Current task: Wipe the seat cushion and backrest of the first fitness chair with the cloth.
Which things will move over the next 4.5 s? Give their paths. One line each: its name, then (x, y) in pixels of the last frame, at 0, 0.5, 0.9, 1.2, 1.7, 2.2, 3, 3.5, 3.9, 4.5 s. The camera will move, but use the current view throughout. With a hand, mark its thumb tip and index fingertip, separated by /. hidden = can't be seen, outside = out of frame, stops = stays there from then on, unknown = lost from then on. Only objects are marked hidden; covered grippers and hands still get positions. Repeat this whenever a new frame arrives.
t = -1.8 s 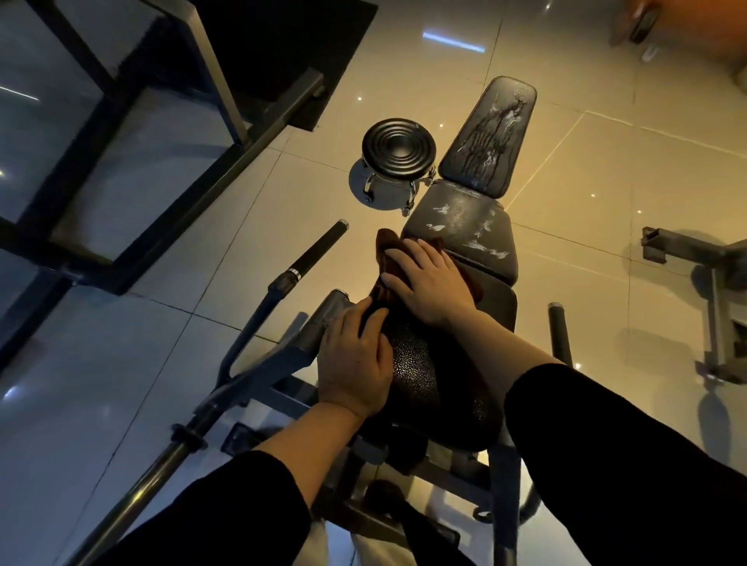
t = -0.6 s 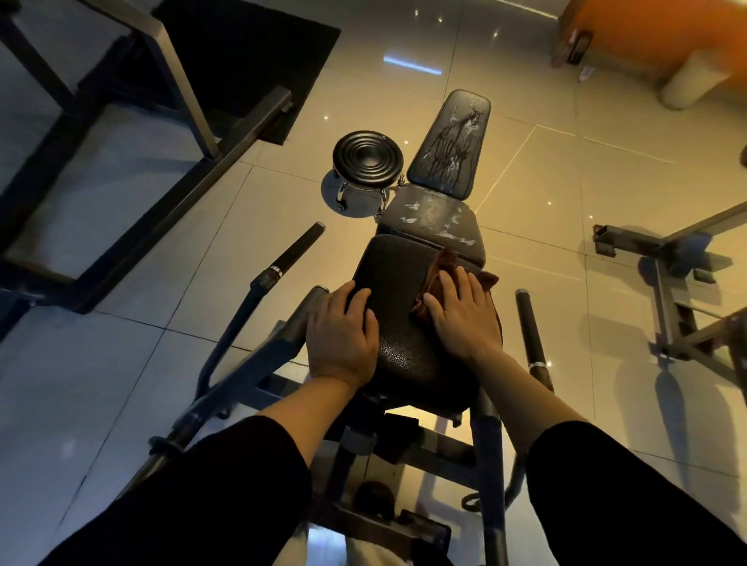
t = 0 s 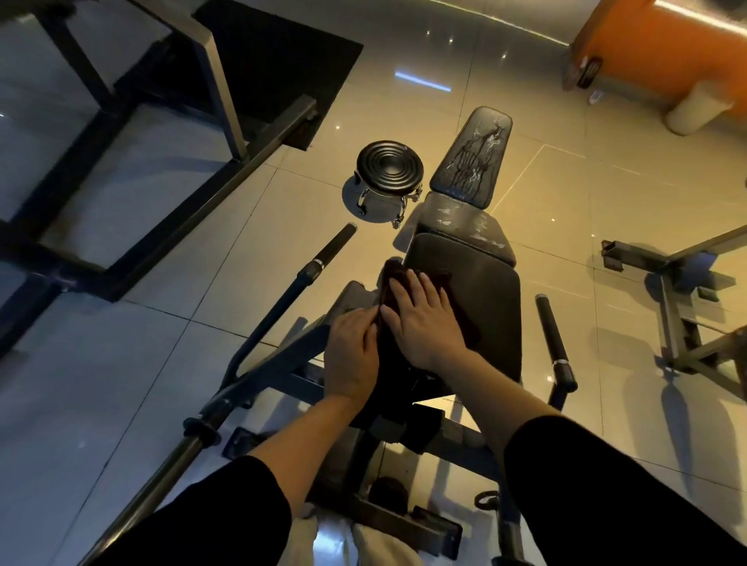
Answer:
dark reddish-brown cloth: (411, 294) (430, 297) (463, 327) (420, 321) (434, 333) (511, 376) (439, 309) (366, 383) outside outside
left hand: (371, 323)/(377, 312) (372, 333)/(371, 311) (380, 348)/(380, 320) (380, 356)/(383, 323) (384, 370)/(394, 337) (433, 378)/(445, 343) (407, 344)/(402, 314) (354, 397)/(341, 351) outside outside
right hand: (383, 306)/(393, 276) (397, 302)/(407, 273) (438, 353)/(436, 308) (393, 347)/(401, 301) (415, 361)/(424, 313) (514, 406)/(514, 367) (431, 328)/(424, 295) (373, 371)/(357, 359) outside outside

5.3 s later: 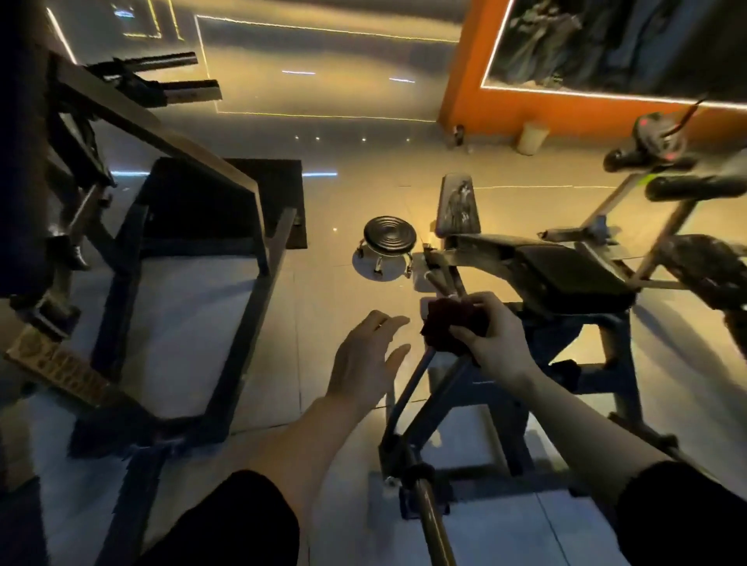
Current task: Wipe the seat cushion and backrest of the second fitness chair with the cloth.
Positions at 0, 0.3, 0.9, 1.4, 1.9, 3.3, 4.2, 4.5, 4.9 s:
dark reddish-brown cloth: (451, 324) (522, 304) (532, 280) (543, 289) (542, 299) (540, 287) (532, 289) (538, 293) (527, 290)
left hand: (405, 343)/(408, 317) (472, 295)/(488, 274) (506, 248)/(524, 245) (525, 265)/(553, 262) (529, 269)/(560, 270) (519, 269)/(547, 268) (516, 266)/(541, 265) stops
right hand: (454, 330)/(461, 299) (525, 300)/(534, 282) (525, 278)/(541, 276) (544, 287)/(558, 292) (540, 293)/(552, 300) (534, 280)/(546, 284) (527, 283)/(540, 289) (540, 289)/(546, 297) (527, 289)/(535, 295)

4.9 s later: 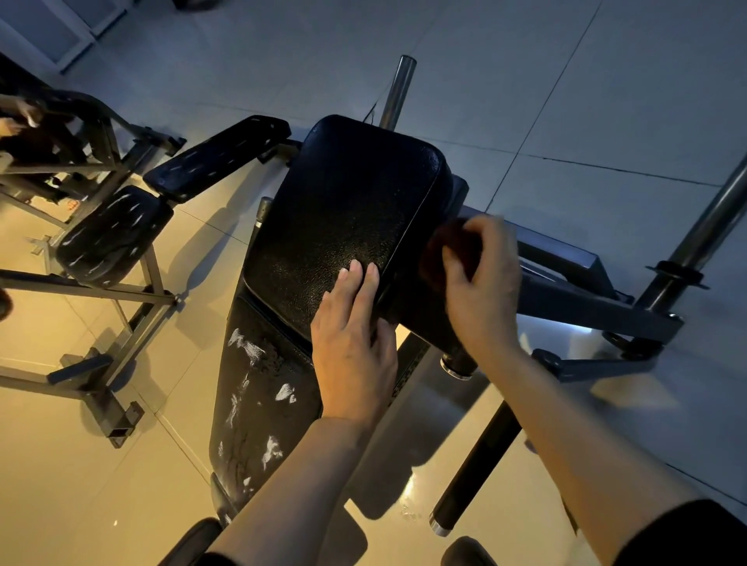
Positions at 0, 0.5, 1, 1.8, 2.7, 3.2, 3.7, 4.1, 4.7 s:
dark reddish-brown cloth: (451, 250) (429, 276) (405, 289) (420, 321) (389, 348) (400, 340) (441, 242) (476, 171) (464, 196)
left hand: (376, 315)/(363, 263) (347, 356)/(315, 305) (337, 366)/(327, 311) (336, 373)/(328, 314) (341, 374)/(329, 316) (341, 378)/(329, 322) (378, 299)/(368, 251) (395, 237)/(380, 205) (384, 266)/(374, 236)
right hand: (446, 253)/(460, 223) (420, 279)/(428, 249) (394, 296)/(402, 271) (412, 321)/(429, 299) (376, 364)/(385, 325) (389, 357)/(400, 318) (419, 257)/(442, 215) (453, 201)/(462, 156) (430, 239)/(432, 192)

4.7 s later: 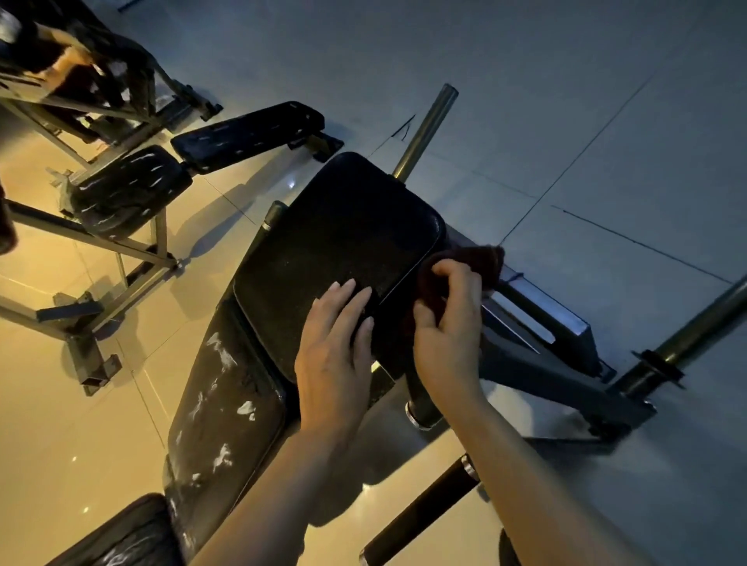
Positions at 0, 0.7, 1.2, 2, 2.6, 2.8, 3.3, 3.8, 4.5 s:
dark reddish-brown cloth: (455, 273) (313, 415) (289, 482) (287, 470) (300, 462) (295, 463) (298, 465) (293, 458) (296, 451)
left hand: (364, 321)/(362, 288) (233, 471)/(231, 434) (258, 512)/(257, 464) (236, 496)/(250, 461) (253, 502)/(249, 463) (251, 507)/(248, 467) (243, 511)/(244, 486) (240, 519)/(250, 473) (264, 517)/(234, 483)
right hand: (414, 304)/(425, 263) (297, 444)/(287, 416) (291, 490)/(290, 459) (279, 487)/(276, 459) (287, 469)/(282, 457) (284, 474)/(276, 460) (292, 460)/(285, 455) (287, 454)/(288, 440) (289, 453)/(294, 429)

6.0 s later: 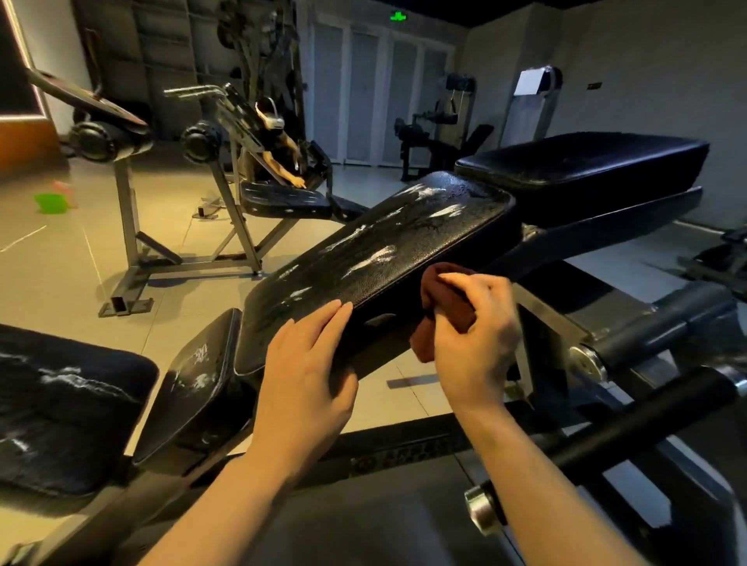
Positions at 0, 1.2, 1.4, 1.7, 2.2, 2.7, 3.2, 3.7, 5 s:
dark reddish-brown cloth: (444, 303) (429, 311) (334, 359) (402, 312) (400, 318) (367, 332) (403, 310) (389, 309) (344, 374)
left hand: (353, 371)/(345, 299) (322, 401)/(299, 328) (320, 408)/(300, 331) (316, 404)/(299, 328) (314, 398)/(299, 326) (317, 401)/(299, 326) (314, 399)/(297, 324) (313, 394)/(296, 325) (295, 390)/(293, 328)
right hand: (439, 302)/(446, 272) (423, 308)/(438, 280) (327, 370)/(329, 343) (406, 305)/(414, 288) (409, 308)/(418, 291) (363, 336)/(360, 323) (386, 319)/(393, 298) (374, 323)/(391, 290) (344, 361)/(345, 345)

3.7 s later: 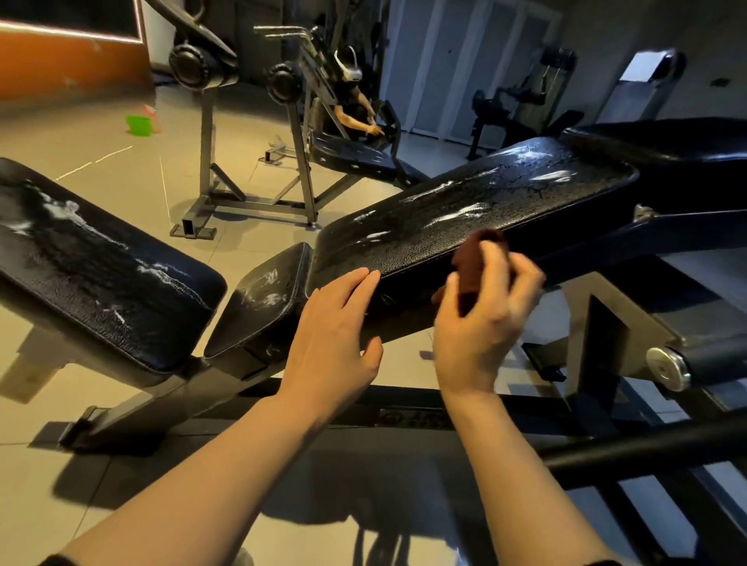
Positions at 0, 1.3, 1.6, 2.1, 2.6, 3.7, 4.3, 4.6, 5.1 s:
dark reddish-brown cloth: (475, 264) (413, 320) (506, 285) (384, 309) (349, 336) (343, 351) (344, 323) (347, 322) (357, 314)
left hand: (379, 332)/(377, 262) (365, 323)/(373, 265) (344, 335)/(350, 274) (325, 344)/(329, 278) (310, 344)/(323, 280) (295, 335)/(307, 275) (293, 338)/(305, 279) (300, 337)/(306, 277) (295, 346)/(303, 282)
right hand: (455, 275)/(481, 245) (414, 307)/(418, 292) (518, 269)/(547, 259) (373, 318)/(385, 293) (344, 342)/(350, 315) (347, 366)/(339, 341) (334, 345)/(322, 333) (348, 327)/(331, 318) (354, 330)/(345, 296)

